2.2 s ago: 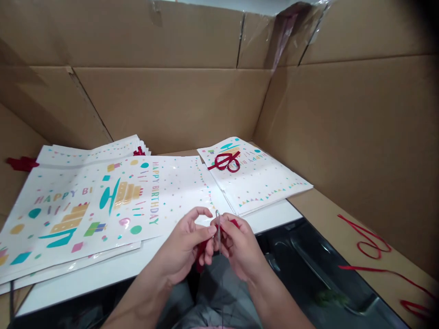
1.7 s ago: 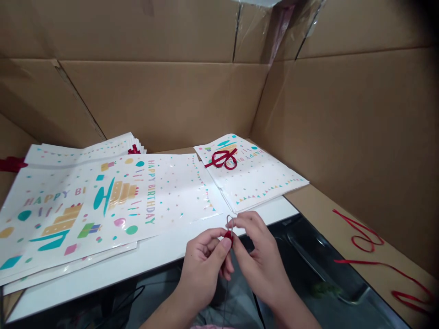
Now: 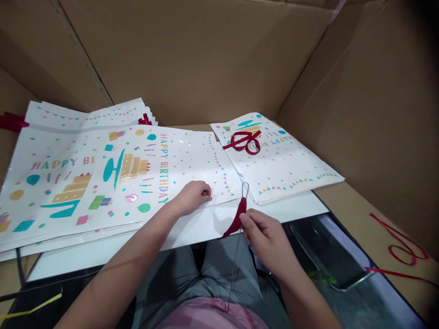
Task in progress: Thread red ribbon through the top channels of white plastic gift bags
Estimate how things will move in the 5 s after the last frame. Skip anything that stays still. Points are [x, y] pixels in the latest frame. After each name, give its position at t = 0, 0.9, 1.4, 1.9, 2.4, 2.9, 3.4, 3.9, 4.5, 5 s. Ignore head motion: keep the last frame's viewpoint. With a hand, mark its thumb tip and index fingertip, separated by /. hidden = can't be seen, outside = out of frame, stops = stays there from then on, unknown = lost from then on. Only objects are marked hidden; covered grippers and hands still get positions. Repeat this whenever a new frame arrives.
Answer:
white Happy Birthday gift bag: [163, 172] [160, 172] [160, 171] [161, 170] [163, 169] [164, 169] [159, 193] [159, 199] [162, 197] [159, 200]
long metal threading needle: [237, 247] [238, 247] [236, 242] [237, 239] [238, 240] [240, 243] [241, 284] [241, 288] [237, 269] [237, 269]
red satin ribbon: [235, 224] [223, 225] [223, 225] [223, 223] [224, 223] [224, 223] [223, 255] [226, 257] [222, 247] [219, 239]
left hand: [211, 198]/[209, 200] [204, 196]/[208, 201] [204, 198]/[207, 201] [205, 197]/[207, 201] [206, 196]/[207, 202] [211, 199]/[211, 200] [207, 238]/[213, 235] [212, 247]/[218, 245] [213, 244]/[219, 241] [213, 240]/[216, 231]
right hand: [241, 215]/[245, 233] [218, 214]/[231, 231] [219, 216]/[232, 232] [220, 216]/[232, 231] [221, 216]/[233, 232] [221, 214]/[232, 231] [220, 243]/[233, 267] [223, 245]/[232, 265] [226, 250]/[228, 261] [228, 254]/[228, 265]

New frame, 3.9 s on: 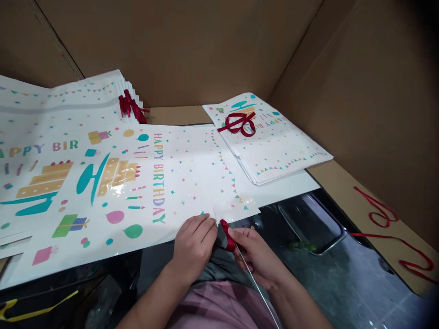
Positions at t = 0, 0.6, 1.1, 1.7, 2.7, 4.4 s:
white Happy Birthday gift bag: [152, 185] [154, 183] [151, 186] [147, 184] [151, 182] [131, 30]
long metal threading needle: [246, 265] [240, 247] [240, 248] [231, 249] [217, 238] outside
red satin ribbon: [228, 238] [223, 228] [220, 221] [216, 227] [214, 237] [209, 181]
left hand: [214, 229]/[219, 228] [215, 227]/[221, 223] [214, 223]/[217, 213] [213, 223]/[208, 211] [208, 232]/[208, 219] [183, 253]/[191, 241]
right hand: [225, 226]/[234, 245] [228, 231]/[229, 241] [231, 235]/[230, 245] [232, 255]/[231, 275] [227, 309]/[221, 291] unknown

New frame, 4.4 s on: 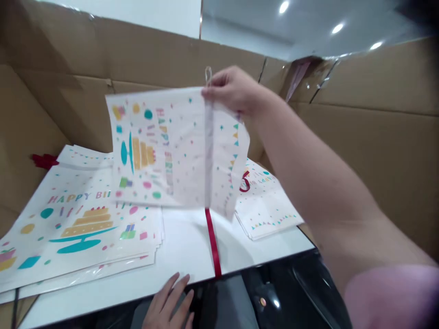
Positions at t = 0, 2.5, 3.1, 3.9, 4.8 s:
white Happy Birthday gift bag: [177, 149] [145, 233] [155, 239] stops
long metal threading needle: [209, 123] hidden outside [279, 300] outside
red satin ribbon: [211, 233] hidden outside [239, 318] [223, 319]
left hand: [186, 307]/[193, 295] [204, 239]/[199, 227] [209, 266]/[208, 264] stops

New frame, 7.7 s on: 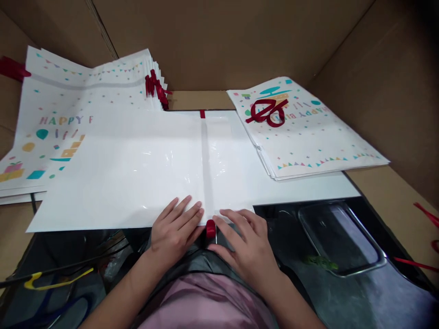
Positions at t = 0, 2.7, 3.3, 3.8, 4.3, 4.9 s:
white Happy Birthday gift bag: [154, 168] [138, 164] stops
long metal threading needle: [211, 206] [305, 139] [393, 251] hidden hidden [345, 92]
red satin ribbon: [210, 227] [208, 166] stops
red satin ribbon: [268, 111] [251, 113] [213, 188] [200, 202] [223, 205] [216, 144]
left hand: [202, 223]/[205, 211] [217, 188]/[231, 194] [138, 150]/[157, 145] [137, 222]/[152, 223] unknown
right hand: [211, 241]/[213, 218] [243, 130]/[239, 135] [330, 225]/[336, 242] unknown

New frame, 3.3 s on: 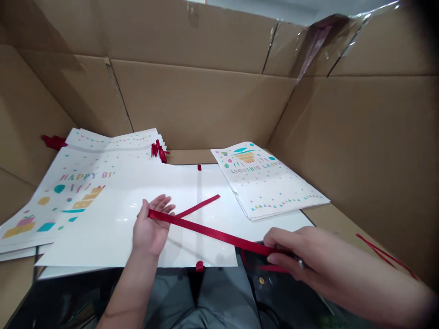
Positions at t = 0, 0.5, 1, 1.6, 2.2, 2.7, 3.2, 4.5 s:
long metal threading needle: [299, 262] [314, 148] [266, 147] [256, 178] [222, 169] [209, 190] [228, 257] [241, 271]
red satin ribbon: [202, 229] [191, 240] [203, 238] [202, 198] [202, 187] [197, 189] [212, 221] [241, 253]
left hand: [148, 201]/[163, 197] [137, 267]/[150, 269] unknown
right hand: [269, 249]/[278, 263] [280, 142]/[276, 151] [221, 208]/[221, 219] [208, 251]/[202, 247] [221, 178]/[204, 153] [209, 195]/[193, 160] [210, 238]/[218, 178] [244, 235]/[243, 237]

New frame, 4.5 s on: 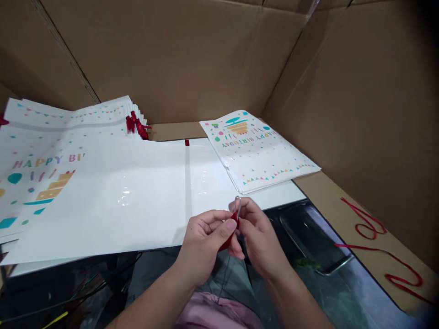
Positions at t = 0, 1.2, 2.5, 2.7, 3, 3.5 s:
white Happy Birthday gift bag: [134, 196] [131, 201] [147, 195] [148, 193] [144, 195] [131, 205]
long metal threading needle: [229, 251] [244, 264] [222, 265] [219, 256] [213, 247] [205, 250]
red satin ribbon: [229, 236] [227, 253] [209, 244] [209, 239] [205, 237] [203, 242]
left hand: [239, 218]/[238, 220] [201, 237]/[199, 225] [204, 240]/[204, 228] [204, 236]/[202, 225] [202, 236]/[203, 226] [200, 243]/[205, 238]
right hand: [233, 214]/[232, 216] [235, 237]/[240, 254] [212, 243]/[210, 251] [213, 260]/[219, 277] [211, 265]/[218, 278] [207, 265]/[212, 284]

